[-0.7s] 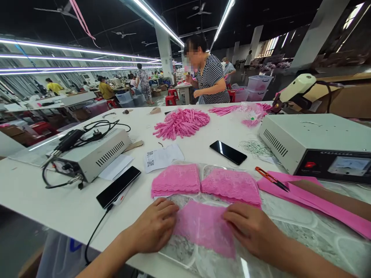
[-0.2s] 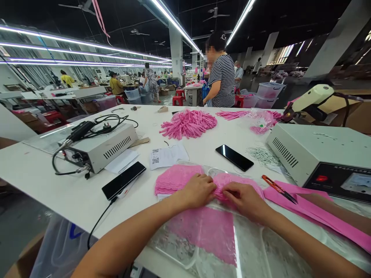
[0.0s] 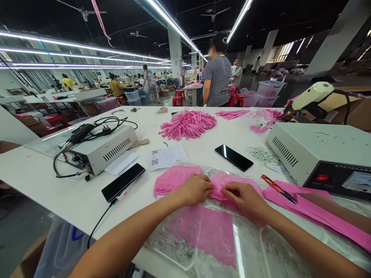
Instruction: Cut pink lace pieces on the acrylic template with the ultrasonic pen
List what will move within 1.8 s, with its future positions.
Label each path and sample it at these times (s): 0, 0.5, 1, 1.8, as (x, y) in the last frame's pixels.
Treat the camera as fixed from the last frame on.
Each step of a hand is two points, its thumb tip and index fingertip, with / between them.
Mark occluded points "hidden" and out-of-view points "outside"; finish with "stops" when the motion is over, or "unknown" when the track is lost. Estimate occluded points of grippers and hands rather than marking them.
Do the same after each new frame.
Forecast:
pink lace piece: (235, 185) (236, 186) (245, 182) (321, 269)
left hand: (213, 192)/(211, 192) (219, 190)/(215, 187) (240, 191)/(230, 185) (278, 272)/(272, 273)
right hand: (219, 192)/(222, 194) (221, 187)/(223, 188) (235, 169)/(236, 169) outside

